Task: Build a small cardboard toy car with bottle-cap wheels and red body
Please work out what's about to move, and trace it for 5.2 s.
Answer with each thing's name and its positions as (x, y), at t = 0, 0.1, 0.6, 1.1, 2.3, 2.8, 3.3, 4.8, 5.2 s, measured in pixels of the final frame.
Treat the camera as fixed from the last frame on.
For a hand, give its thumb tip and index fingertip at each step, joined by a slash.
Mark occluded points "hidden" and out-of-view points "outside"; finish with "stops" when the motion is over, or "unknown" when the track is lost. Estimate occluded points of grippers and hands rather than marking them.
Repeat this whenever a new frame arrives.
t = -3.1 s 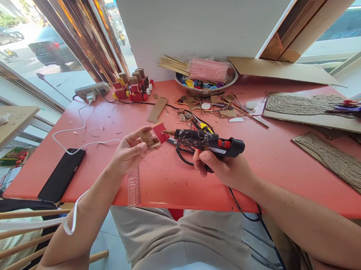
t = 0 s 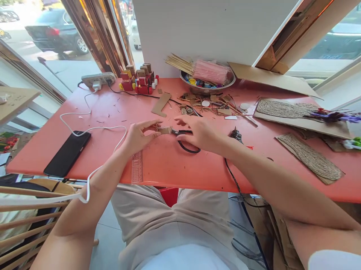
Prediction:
bag of pink straws: (211, 72) (211, 72) (211, 72) (211, 72) (211, 72) (211, 72) (211, 72) (211, 72) (203, 68)
left hand: (162, 134)/(162, 122) (160, 133)/(161, 121) (158, 137)/(162, 125) (156, 140)/(163, 127) (154, 136)/(158, 128) (154, 136)/(157, 129) (157, 133)/(158, 124) (152, 128)/(155, 124) (150, 127)/(154, 124)
right hand: (176, 137)/(169, 123) (169, 135)/(161, 120) (169, 134)/(162, 129) (167, 137)/(161, 130) (169, 135)/(162, 131) (167, 136)/(161, 131) (206, 112)/(204, 112) (211, 102)/(203, 104) (205, 85)/(200, 84)

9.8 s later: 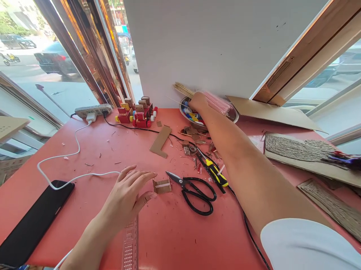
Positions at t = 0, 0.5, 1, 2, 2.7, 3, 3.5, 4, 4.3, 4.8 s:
small red and brown cardboard car body: (162, 186) (162, 186) (162, 186) (160, 178) (168, 184) (168, 183) stops
thin wooden axle stick: hidden hidden (224, 120) (194, 176) (182, 182) (181, 184) (179, 182) (178, 180) (178, 180) (177, 177)
left hand: (152, 188)/(156, 176) (146, 181)/(153, 173) (153, 188)/(152, 164) (154, 184)/(156, 168) (163, 188)/(158, 172) (162, 187)/(158, 172) (162, 187)/(158, 172) (159, 186)/(157, 173) (161, 186)/(159, 173) (159, 185)/(157, 171)

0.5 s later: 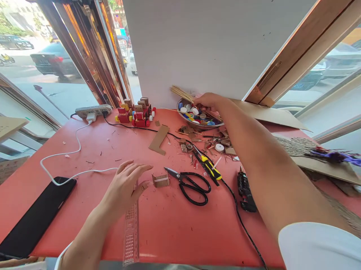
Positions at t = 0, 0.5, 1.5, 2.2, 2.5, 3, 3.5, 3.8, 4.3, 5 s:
small red and brown cardboard car body: (161, 181) (161, 181) (159, 173) (167, 179) (166, 177) stops
thin wooden axle stick: hidden (218, 119) (191, 171) (180, 177) (179, 178) (177, 176) (176, 175) (176, 175) (175, 173) (174, 173)
left hand: (146, 176)/(153, 169) (152, 183)/(151, 161) (154, 179)/(155, 164) (161, 183)/(157, 168) (161, 182)/(157, 168) (161, 182)/(157, 168) (158, 181)/(156, 169) (160, 181)/(158, 169) (158, 180)/(157, 167) (159, 180)/(156, 166)
right hand: (188, 102)/(190, 106) (203, 128)/(208, 125) (191, 174)/(187, 178) (184, 178)/(178, 178) (182, 180)/(181, 177) (178, 177)/(178, 182) (179, 176)/(178, 181) (178, 176)/(176, 181) (179, 176)/(175, 175) (176, 178)/(176, 174)

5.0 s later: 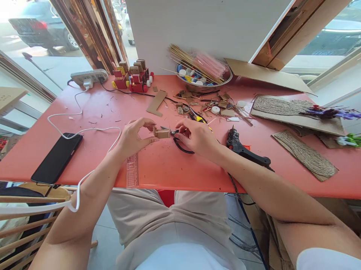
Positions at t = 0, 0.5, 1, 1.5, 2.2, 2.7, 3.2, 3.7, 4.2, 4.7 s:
small red and brown cardboard car body: (162, 133) (158, 133) (156, 133) (158, 134) (159, 135) (158, 134) (157, 134) (160, 134) (165, 115) (165, 133)
black-handled scissors: (179, 140) (179, 138) (182, 135) (186, 138) hidden hidden (189, 137) (195, 134) stops
thin wooden axle stick: (170, 131) (160, 130) (157, 130) (158, 132) (159, 133) (158, 132) (158, 132) (165, 134) (168, 133) (170, 133)
left hand: (157, 137)/(154, 125) (151, 136)/(150, 127) (148, 136)/(148, 129) (142, 136)/(144, 131) (144, 133)/(147, 135) (143, 133)/(148, 134) (143, 125)/(146, 123) (156, 129)/(161, 138) (160, 113)/(163, 119) (160, 126)/(161, 137)
right hand: (172, 134)/(172, 131) (176, 139)/(175, 138) (183, 137)/(183, 136) (178, 136)/(179, 134) (171, 132)/(166, 134) (171, 131)/(167, 133) (182, 135)/(179, 131) (197, 142)/(195, 144) (206, 123)/(203, 126) (223, 80)/(215, 82)

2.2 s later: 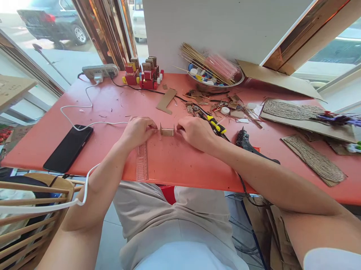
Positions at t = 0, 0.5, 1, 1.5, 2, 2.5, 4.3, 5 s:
small red and brown cardboard car body: (167, 132) (166, 131) (166, 131) (169, 131) (176, 113) (175, 130) stops
black-handled scissors: hidden hidden (198, 136) (207, 130) stops
thin wooden axle stick: (168, 130) (167, 129) (167, 129) (174, 131) (177, 131) (179, 131) stops
left hand: (152, 130)/(155, 132) (152, 129)/(156, 131) (153, 121)/(156, 119) (166, 126)/(170, 135) (171, 110)/(174, 116) (170, 123)/(170, 134) (165, 121)/(170, 132) (163, 124)/(170, 134)
right hand: (180, 129)/(174, 132) (180, 129)/(175, 131) (192, 133)/(188, 129) (208, 141)/(204, 143) (217, 123)/(213, 126) (235, 81)/(226, 82) (197, 76)/(196, 76) (207, 76)/(207, 76)

